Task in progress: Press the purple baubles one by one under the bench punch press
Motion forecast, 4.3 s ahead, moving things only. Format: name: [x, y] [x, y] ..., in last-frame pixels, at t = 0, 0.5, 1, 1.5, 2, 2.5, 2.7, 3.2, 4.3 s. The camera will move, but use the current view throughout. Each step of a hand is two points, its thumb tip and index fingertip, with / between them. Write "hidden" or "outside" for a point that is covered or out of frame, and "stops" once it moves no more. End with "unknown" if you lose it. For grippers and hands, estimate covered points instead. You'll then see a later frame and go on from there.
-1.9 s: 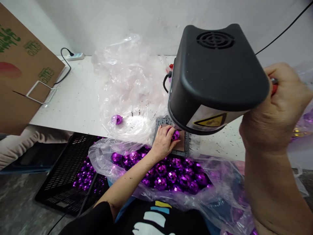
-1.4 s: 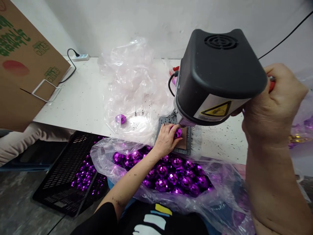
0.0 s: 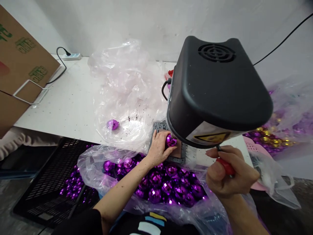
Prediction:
purple faceted bauble: [171, 140] [170, 141] [171, 141] [147, 164] hidden hidden hidden hidden hidden
purple faceted bauble: [113, 125] [113, 125] [113, 125] [113, 125] [113, 124] [114, 115] [144, 138] [156, 141] [172, 140]
press lever with red knob: [225, 166] [218, 167] [206, 160] [283, 130] [279, 118] [276, 107] [270, 102] [273, 102] [275, 102]
left hand: [174, 145]/[174, 138] [174, 146]/[172, 136] [174, 146]/[174, 138] [149, 170]/[155, 152] [115, 125]/[113, 123] [120, 119]/[116, 108] [140, 134]/[146, 126] [160, 142]/[159, 135] [176, 145]/[172, 134]
right hand: [211, 160]/[210, 154] [206, 161]/[202, 154] [199, 153]/[197, 152] [258, 117]/[236, 115] [257, 104]/[237, 112] [258, 96]/[236, 106] [261, 89]/[237, 104] [261, 88]/[238, 103] [262, 91]/[240, 104]

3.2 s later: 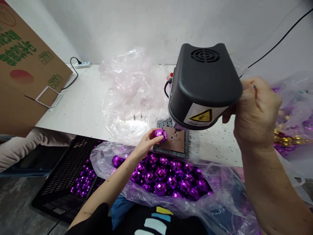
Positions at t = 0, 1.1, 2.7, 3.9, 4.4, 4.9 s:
purple faceted bauble: [160, 136] [175, 135] [174, 135] [154, 149] [142, 153] [144, 154]
press lever with red knob: [254, 91] [254, 91] [219, 155] [234, 96] [239, 95] [245, 94]
left hand: [164, 136]/[163, 131] [179, 140]/[175, 130] [178, 141]/[176, 131] [159, 152]/[153, 140] [148, 155]/[142, 144] [149, 157]/[143, 145]
right hand: [241, 80]/[229, 95] [241, 82]/[230, 95] [206, 152]/[203, 147] [228, 80]/[223, 90] unknown

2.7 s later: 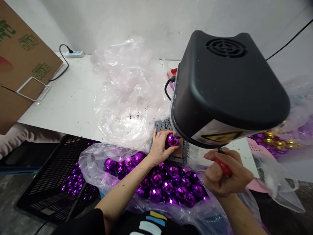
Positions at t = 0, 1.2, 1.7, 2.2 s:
purple faceted bauble: [173, 140] [150, 153] [138, 157] [139, 159]
press lever with red knob: [223, 167] [247, 102] [254, 101] [260, 100]
left hand: [176, 145]/[175, 134] [156, 157]/[150, 144] [143, 161]/[137, 148] [144, 162]/[138, 149]
right hand: [208, 162]/[205, 156] [243, 83]/[234, 94] unknown

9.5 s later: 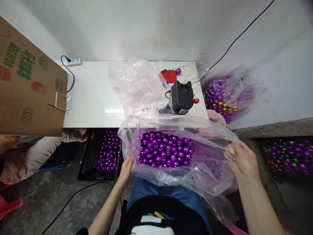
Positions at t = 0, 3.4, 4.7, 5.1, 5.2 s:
large clear bag of purple baubles: [174, 153] hidden [144, 140] stops
smaller clear bag of purple baubles: hidden [236, 172] hidden [213, 164] [214, 164]
right hand: [237, 137]/[232, 138] [243, 185]/[240, 183] unknown

